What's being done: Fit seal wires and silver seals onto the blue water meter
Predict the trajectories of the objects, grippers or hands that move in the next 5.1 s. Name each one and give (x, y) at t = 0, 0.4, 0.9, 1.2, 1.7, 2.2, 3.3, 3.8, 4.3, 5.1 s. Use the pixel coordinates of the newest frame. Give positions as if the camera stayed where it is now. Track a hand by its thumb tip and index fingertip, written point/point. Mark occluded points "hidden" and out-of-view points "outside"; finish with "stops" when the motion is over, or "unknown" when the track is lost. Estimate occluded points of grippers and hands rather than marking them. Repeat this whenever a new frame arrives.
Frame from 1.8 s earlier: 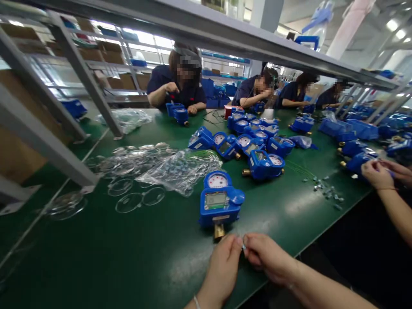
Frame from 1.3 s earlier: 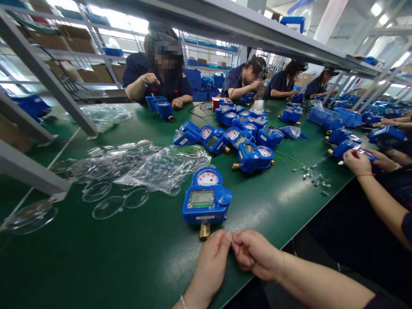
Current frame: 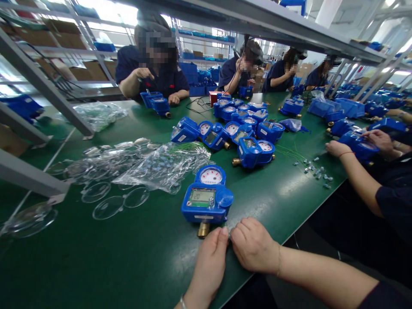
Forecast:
blue water meter: (206, 197) (206, 197) (212, 200) (204, 198) (203, 197) (202, 198) (201, 188) (203, 185) (203, 185) (206, 180)
small silver seal: (229, 235) (229, 237) (229, 234) (222, 234) (219, 234) (217, 232) (224, 199) (228, 195) (228, 195) hidden
small silver seal: hidden hidden hidden hidden hidden hidden hidden (169, 243) (224, 292) hidden
green seal wire: hidden hidden hidden hidden hidden hidden hidden (213, 228) (221, 233) (236, 212)
left hand: (228, 230)/(229, 246) (227, 229)/(228, 244) (227, 227)/(225, 242) (223, 229)/(223, 244) (218, 228)/(217, 241) unknown
right hand: (234, 241)/(234, 246) (232, 241)/(233, 243) (232, 243)/(236, 245) (226, 235)/(228, 245) (223, 241)/(227, 241) (220, 228)/(221, 243) (219, 188)/(216, 168) (226, 226)/(218, 219) (225, 230)/(226, 217) (260, 215)/(258, 209)

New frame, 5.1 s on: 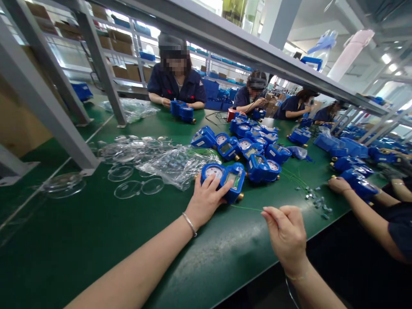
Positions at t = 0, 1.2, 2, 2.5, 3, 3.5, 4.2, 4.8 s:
green seal wire: (248, 209) (233, 195) (230, 196) (230, 198) (228, 199) (227, 199) (233, 205) (230, 199)
left hand: (221, 198)/(231, 182) (219, 195)/(224, 180) (222, 199)/(221, 200) (224, 204)/(227, 203) (224, 205)/(227, 203) (226, 206)/(226, 210) (229, 207)/(231, 208) (226, 204)/(227, 203)
right hand: (267, 215)/(267, 209) (240, 202)/(244, 205) (237, 203)/(241, 206) (234, 203)/(239, 205) (231, 204)/(236, 205) (232, 200)/(235, 202) (236, 202)/(239, 208) (235, 197)/(238, 201)

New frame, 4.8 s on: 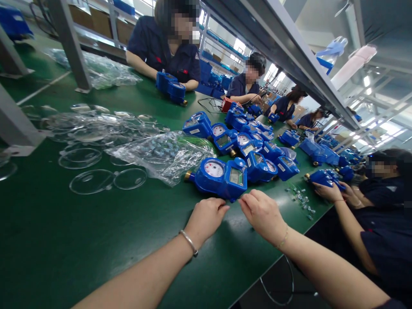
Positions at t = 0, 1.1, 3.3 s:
green seal wire: (234, 203) (233, 201) (241, 211)
left hand: (228, 207)/(228, 206) (227, 205)/(228, 206) (227, 223)/(225, 207)
right hand: (243, 201)/(245, 206) (241, 201)/(243, 206) (256, 222)/(251, 210)

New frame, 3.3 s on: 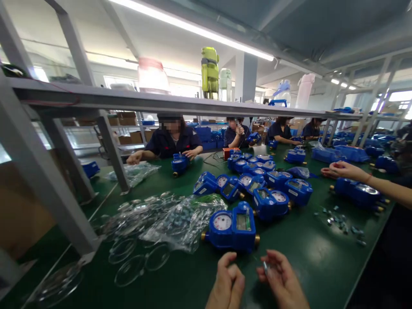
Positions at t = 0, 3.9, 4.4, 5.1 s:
small silver seal: (265, 266) hidden hidden (247, 273)
right hand: (268, 266)/(266, 253) (356, 170)/(347, 197) (316, 210)/(306, 236) (251, 269)/(251, 286)

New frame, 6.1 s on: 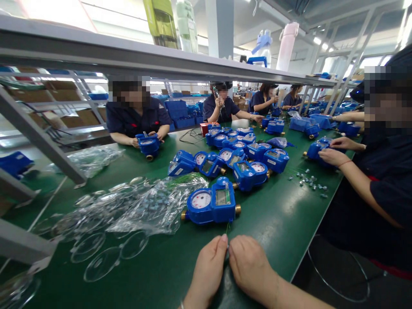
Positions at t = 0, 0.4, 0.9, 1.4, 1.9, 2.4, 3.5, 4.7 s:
small silver seal: (228, 247) (227, 243) (227, 241) (230, 232) (228, 234) (230, 235) (228, 233) hidden
left hand: (227, 237)/(228, 254) (226, 233)/(225, 250) (225, 231)/(226, 247) (228, 225)/(230, 240) (227, 227)/(229, 240) (228, 226)/(229, 240) (225, 227)/(229, 238) (214, 202)/(196, 198)
right hand: (231, 248)/(230, 257) (230, 248)/(229, 252) (230, 242)/(228, 251) (233, 237)/(231, 244) (233, 234)/(231, 241) (234, 231)/(231, 241) (231, 236)/(230, 243) (237, 227)/(244, 200)

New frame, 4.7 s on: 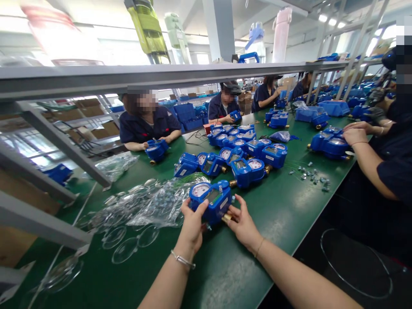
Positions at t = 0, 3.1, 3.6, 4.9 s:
blue water meter: (211, 200) (16, 306) stops
blue water meter: (248, 172) (240, 183) (219, 209) (219, 206)
left hand: (204, 201)/(191, 197) (158, 263)/(158, 257) (189, 229)/(191, 221) unknown
right hand: (226, 222)/(235, 197) (248, 175)/(242, 182) (225, 190)/(221, 204) (257, 225)/(254, 229)

